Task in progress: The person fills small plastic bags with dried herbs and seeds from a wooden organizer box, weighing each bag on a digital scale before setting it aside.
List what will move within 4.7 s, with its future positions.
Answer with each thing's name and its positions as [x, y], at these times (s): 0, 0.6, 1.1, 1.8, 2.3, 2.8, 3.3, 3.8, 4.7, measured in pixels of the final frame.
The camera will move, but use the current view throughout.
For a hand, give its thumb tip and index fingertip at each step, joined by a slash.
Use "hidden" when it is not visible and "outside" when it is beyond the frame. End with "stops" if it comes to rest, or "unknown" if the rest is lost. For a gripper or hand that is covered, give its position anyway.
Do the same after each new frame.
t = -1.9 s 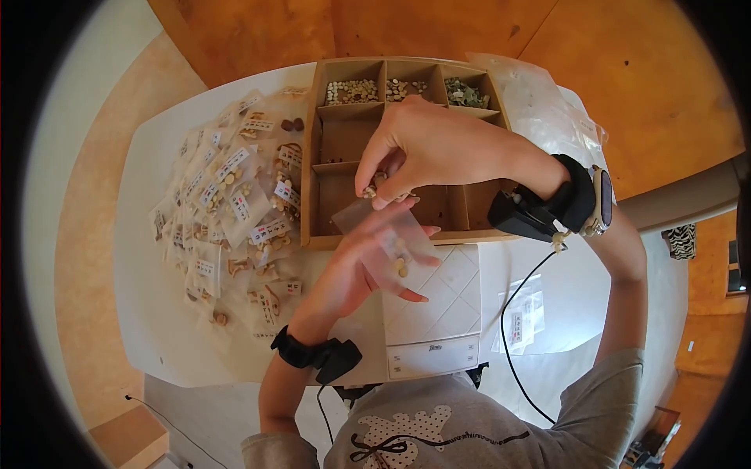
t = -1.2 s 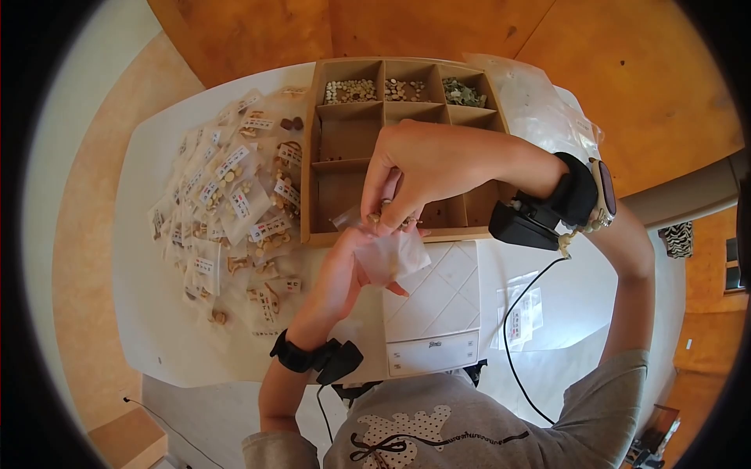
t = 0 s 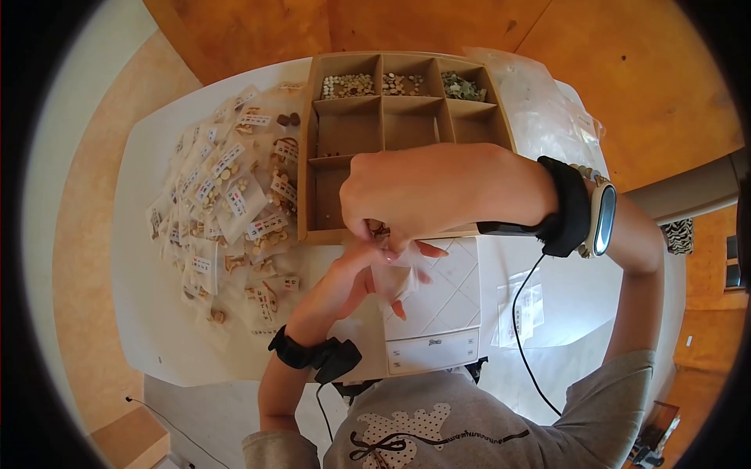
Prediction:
small clear labeled zip bag: [395, 272] [366, 220] [339, 207] [331, 210] [322, 198] [356, 221] [381, 248] [372, 235] [438, 258]
pinch of dried herb slices: [381, 234] [377, 239] [354, 230] [339, 212] [332, 223] [364, 249] [381, 272] [401, 276] [437, 281]
pinch of dried herb slices: hidden hidden hidden hidden hidden [393, 78] [380, 212] [370, 234] [435, 271]
left hand: [392, 244]/[425, 226] [351, 214]/[388, 189] [308, 190]/[355, 174] [331, 216]/[353, 187] [294, 194]/[331, 171] [346, 210]/[378, 198] [377, 231]/[404, 219] [397, 249]/[401, 207] [418, 247]/[421, 229]
right hand: [397, 241]/[379, 232] [392, 163]/[379, 153] [438, 194]/[439, 199] [389, 64]/[386, 58] [393, 96]/[385, 87] [397, 81]/[390, 78] [392, 223]/[380, 210] [386, 223]/[372, 200] [459, 246]/[453, 241]

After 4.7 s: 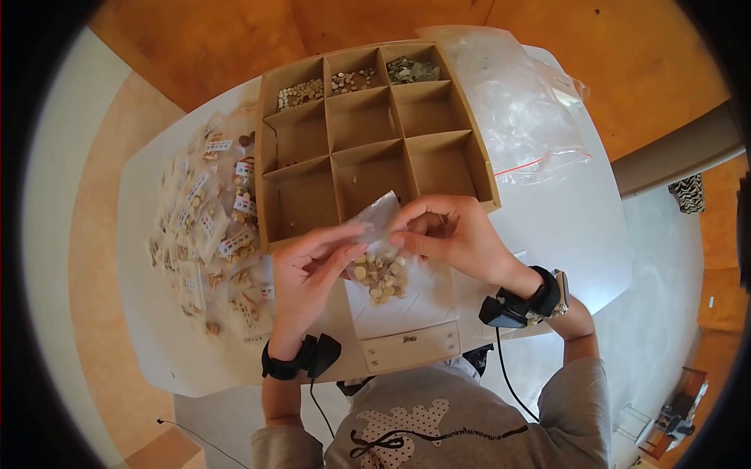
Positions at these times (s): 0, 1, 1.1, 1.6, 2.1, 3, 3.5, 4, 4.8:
small clear labeled zip bag: [379, 256] [316, 274] [180, 254] hidden hidden hidden hidden hidden hidden
small clear labeled zip bag: hidden hidden hidden [514, 310] [510, 312] [496, 270] [513, 257] [431, 300] [409, 302]
small clear labeled zip bag: hidden hidden hidden hidden hidden [526, 304] [524, 301] [506, 263] hidden
pinch of dried herb slices: [380, 280] [325, 292] [181, 250] hidden hidden hidden hidden hidden hidden
pinch of dried herb slices: [378, 270] [326, 286] [182, 247] hidden hidden hidden hidden hidden hidden
left hand: [356, 247]/[359, 228] [275, 295]/[263, 275] [169, 281]/[142, 265] [433, 328]/[440, 285] [499, 341]/[514, 317] [484, 285]/[481, 278] [502, 297]/[507, 279] [400, 355]/[395, 286] [258, 461]/[264, 453]
right hand: [399, 241]/[394, 236] [440, 248]/[430, 217] [537, 228]/[527, 192] [511, 328]/[539, 292] [525, 322]/[539, 295] [533, 318]/[541, 294] [530, 321]/[544, 297] [524, 315]/[530, 294] [417, 333]/[410, 312]

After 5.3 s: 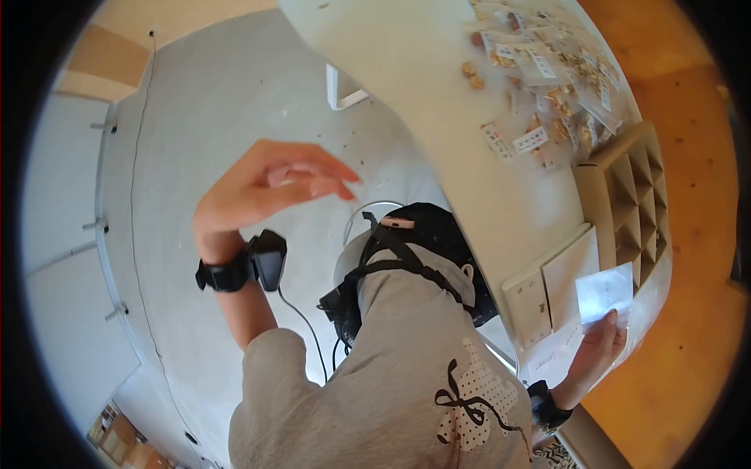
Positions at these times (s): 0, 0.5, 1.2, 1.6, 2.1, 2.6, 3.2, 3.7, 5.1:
small clear labeled zip bag: [604, 295] [564, 288] [551, 272] [544, 296] [549, 297] [546, 293] [546, 292] [542, 291] [568, 294]
left hand: [332, 186]/[349, 183] [570, 277]/[591, 251] [536, 271]/[536, 264] [310, 333]/[316, 319] [340, 324]/[351, 311] [339, 320]/[346, 316] [341, 316]/[345, 317] [337, 321]/[347, 314] [305, 280]/[301, 270]
right hand: [612, 317]/[611, 305] [569, 300]/[574, 292] [575, 268]/[581, 260] [579, 287]/[589, 282] [579, 288]/[587, 282] [575, 283]/[583, 277] [575, 282]/[581, 278] [573, 280]/[580, 274] [591, 306]/[595, 302]

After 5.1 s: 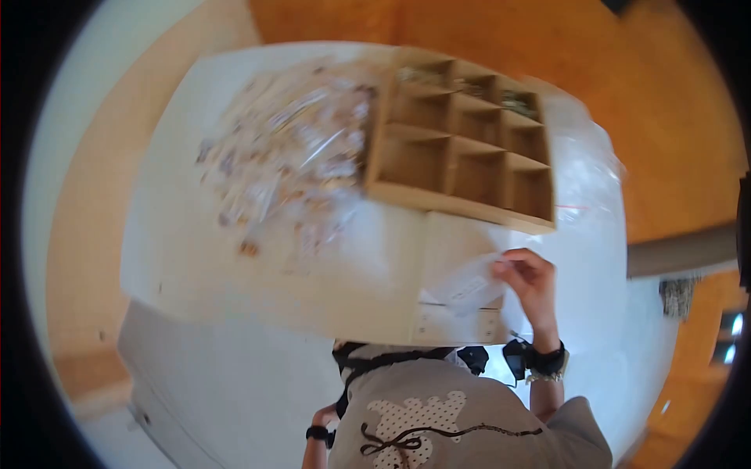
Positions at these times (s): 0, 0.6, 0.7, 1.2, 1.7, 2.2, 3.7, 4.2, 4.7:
small clear labeled zip bag: [467, 285] [497, 292] [499, 285] [459, 230] [476, 222] [452, 187] [465, 205] [447, 170] [450, 172]
pinch of dried herb slices: hidden hidden hidden hidden hidden [466, 92] [464, 218] [455, 199] [456, 202]
left hand: [343, 413]/[336, 409] [495, 291]/[495, 282] [493, 286]/[490, 281] [454, 232]/[451, 229] [482, 235]/[490, 220] [462, 201]/[467, 197] [465, 194]/[463, 169] [455, 188]/[452, 146] [445, 189]/[452, 151]
right hand: [498, 269]/[499, 260] [520, 281]/[518, 273] [519, 274]/[517, 268] [526, 116]/[521, 112] [462, 96]/[461, 88] [467, 90]/[465, 89] [473, 183]/[454, 181] [461, 96]/[470, 91] [450, 97]/[448, 89]

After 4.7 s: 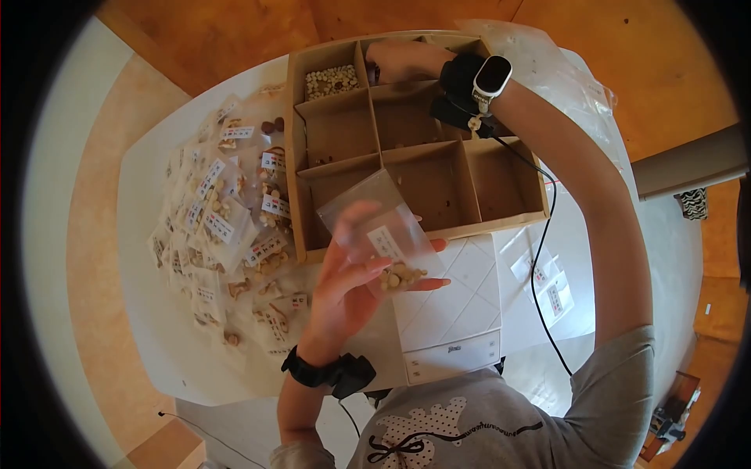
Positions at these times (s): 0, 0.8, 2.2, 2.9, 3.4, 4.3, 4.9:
small clear labeled zip bag: [380, 234] [397, 242] [405, 267] [367, 237] [394, 245] [396, 247] [404, 258]
pinch of dried herb slices: [400, 277] [410, 283] [410, 287] [378, 268] [390, 252] [395, 254] [418, 296]
pinch of dried herb slices: hidden [397, 162] [399, 237] [378, 265] [390, 250] [395, 252] [418, 292]
left hand: [378, 267]/[377, 194] [412, 263]/[410, 200] [402, 262]/[422, 218] [367, 238]/[387, 192] [416, 266]/[417, 216] [423, 271]/[419, 220] [402, 258]/[382, 208]
right hand: [376, 82]/[372, 71] [389, 160]/[387, 156] [408, 257]/[395, 246] [386, 53]/[393, 47] [379, 89]/[380, 77] [380, 80]/[392, 87] [435, 265]/[437, 236]

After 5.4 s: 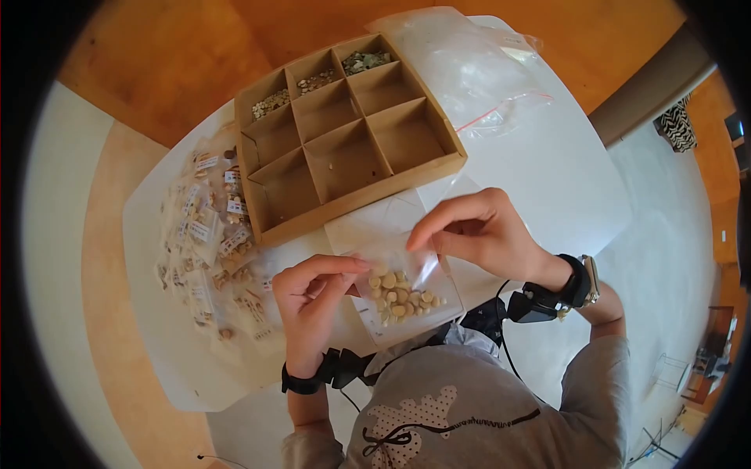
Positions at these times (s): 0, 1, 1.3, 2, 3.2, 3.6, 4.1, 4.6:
small clear labeled zip bag: [399, 287] [136, 263] hidden hidden hidden hidden hidden hidden
small clear labeled zip bag: [474, 209] [474, 209] [474, 209] [478, 209] [516, 197] [374, 250] [370, 224] [290, 196]
left hand: [346, 267]/[356, 255] [155, 277]/[137, 260] [243, 249]/[230, 231] [146, 215]/[135, 209] [217, 241]/[219, 202] [374, 260]/[374, 230] [354, 232]/[343, 202] [286, 209]/[293, 190]
right hand: [430, 246]/[416, 246] [543, 236]/[544, 217] [490, 236]/[504, 196] [486, 224]/[482, 204] [522, 220]/[515, 205] [395, 277]/[390, 232] [401, 224]/[397, 205] [290, 95]/[289, 95]

